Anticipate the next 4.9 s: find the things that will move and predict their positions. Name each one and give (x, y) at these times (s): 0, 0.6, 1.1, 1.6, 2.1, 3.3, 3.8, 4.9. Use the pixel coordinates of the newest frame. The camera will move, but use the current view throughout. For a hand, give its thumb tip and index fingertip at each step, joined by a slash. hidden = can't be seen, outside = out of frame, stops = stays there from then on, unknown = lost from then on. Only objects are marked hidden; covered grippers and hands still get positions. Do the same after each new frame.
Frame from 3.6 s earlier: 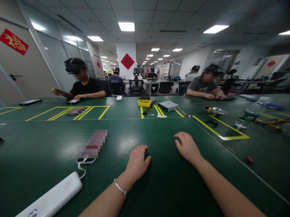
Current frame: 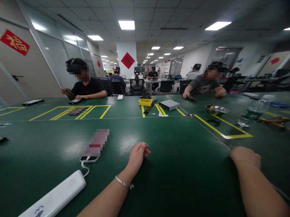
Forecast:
small orange cap: hidden hidden (157, 147) (155, 148) (155, 147) (156, 145) hidden (248, 156)
small dark and silver connector: (147, 146) (147, 145) (149, 147) (149, 146) (152, 149) (157, 148) hidden (250, 158)
left hand: (145, 143)/(149, 148) (150, 147)/(148, 144) (151, 149)/(150, 146) (147, 144)/(151, 151) (153, 151)/(153, 148) (154, 154)/(152, 144) (151, 153)/(151, 148) (154, 159)/(155, 150)
right hand: (234, 150)/(234, 153) (157, 142)/(157, 141) (158, 145)/(156, 145) (158, 146)/(155, 145) (156, 145)/(155, 146) (158, 143)/(157, 142) (247, 151)/(246, 152) (177, 146)/(174, 141)

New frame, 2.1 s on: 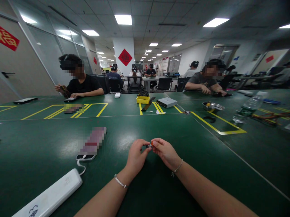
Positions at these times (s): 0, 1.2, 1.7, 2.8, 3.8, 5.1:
small orange cap: (152, 143) (153, 142) hidden (241, 150) hidden hidden
small dark and silver connector: (149, 146) (153, 145) hidden (243, 153) hidden hidden
left hand: (150, 148)/(150, 145) (151, 151)/(149, 141) (149, 150)/(149, 145) (151, 155)/(152, 147) (152, 154)/(152, 147) (146, 144)/(148, 149)
right hand: (153, 142)/(152, 142) (155, 140)/(154, 139) (240, 146)/(239, 147) (174, 143)/(171, 138) (238, 148)/(241, 148) unknown

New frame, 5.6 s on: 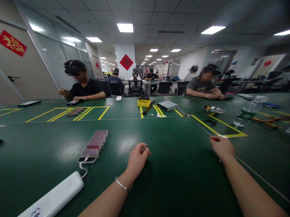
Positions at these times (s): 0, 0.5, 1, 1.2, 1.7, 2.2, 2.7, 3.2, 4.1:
small orange cap: (215, 139) (193, 142) (154, 147) (153, 147) (151, 146) (149, 146) hidden hidden hidden
small dark and silver connector: (145, 148) (146, 147) (149, 147) (149, 146) (148, 148) (148, 149) (150, 150) (197, 131) hidden
left hand: (148, 149)/(148, 147) (148, 150)/(149, 149) (149, 150)/(151, 149) (147, 149)/(151, 145) (150, 150)/(152, 149) (148, 150)/(151, 150) (150, 151)/(152, 152) (151, 151)/(153, 149) (152, 152)/(153, 147)
right hand: (211, 140)/(210, 139) (159, 144)/(159, 142) (155, 144)/(153, 144) (153, 148)/(152, 145) (152, 148)/(151, 144) (150, 148)/(146, 143) (149, 154)/(145, 146) (195, 133)/(196, 129) (223, 142)/(226, 137)

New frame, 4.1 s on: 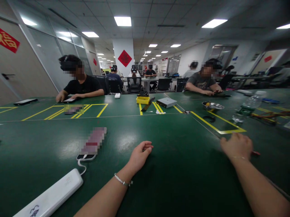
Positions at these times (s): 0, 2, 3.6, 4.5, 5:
small dark and silver connector: hidden (150, 152) (146, 142) stops
left hand: (151, 148)/(152, 144) (153, 154)/(156, 149) (144, 142)/(143, 143) (144, 139)/(148, 143) (145, 143)/(149, 140)

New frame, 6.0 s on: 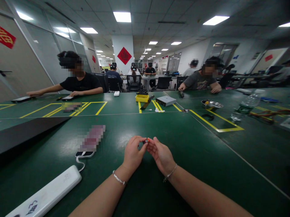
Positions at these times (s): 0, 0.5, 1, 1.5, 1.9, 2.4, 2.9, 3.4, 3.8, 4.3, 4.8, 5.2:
small orange cap: (148, 139) hidden hidden hidden (220, 141) (220, 141) (220, 141) (220, 141) (220, 141) (220, 141) (196, 136) (181, 132)
small dark and silver connector: (146, 141) (164, 134) (191, 139) (221, 146) (248, 151) hidden hidden hidden hidden hidden (144, 142) (145, 140)
left hand: (146, 144)/(148, 140) (147, 146)/(146, 136) (146, 144)/(147, 139) (147, 145)/(149, 141) (149, 148)/(149, 140) (149, 149)/(150, 141) (148, 149)/(150, 145) (148, 148)/(150, 145) (151, 144)/(154, 146) (148, 147)/(146, 142) (145, 145)/(144, 139) (143, 140)/(146, 139)
right hand: (153, 138)/(148, 140) (163, 131)/(165, 131) (242, 140)/(246, 144) (218, 134)/(215, 126) (155, 147)/(152, 138) (231, 138)/(244, 141) (236, 146)/(246, 147) (204, 135)/(203, 133) (153, 151)/(148, 152) (166, 138)/(161, 135) (220, 140)/(218, 142) (182, 131)/(181, 130)

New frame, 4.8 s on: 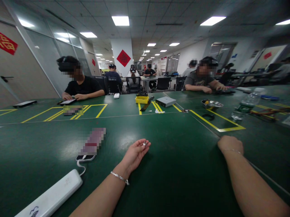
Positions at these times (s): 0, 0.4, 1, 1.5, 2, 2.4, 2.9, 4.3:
small orange cap: (196, 136) (182, 133) (154, 143) (152, 146) (152, 142) (152, 143) (151, 143) hidden
small dark and silver connector: (144, 144) (146, 142) (147, 143) (146, 141) (150, 144) (150, 146) (149, 145) hidden
left hand: (145, 147)/(145, 141) (143, 142)/(147, 141) (146, 144)/(145, 140) (144, 141)/(146, 141) (150, 148)/(150, 145) stops
right hand: (222, 140)/(220, 142) (183, 131)/(181, 130) (155, 142)/(154, 140) (154, 142)/(151, 143) (155, 141)/(153, 141) (155, 142)/(151, 142) (155, 143)/(150, 141) unknown

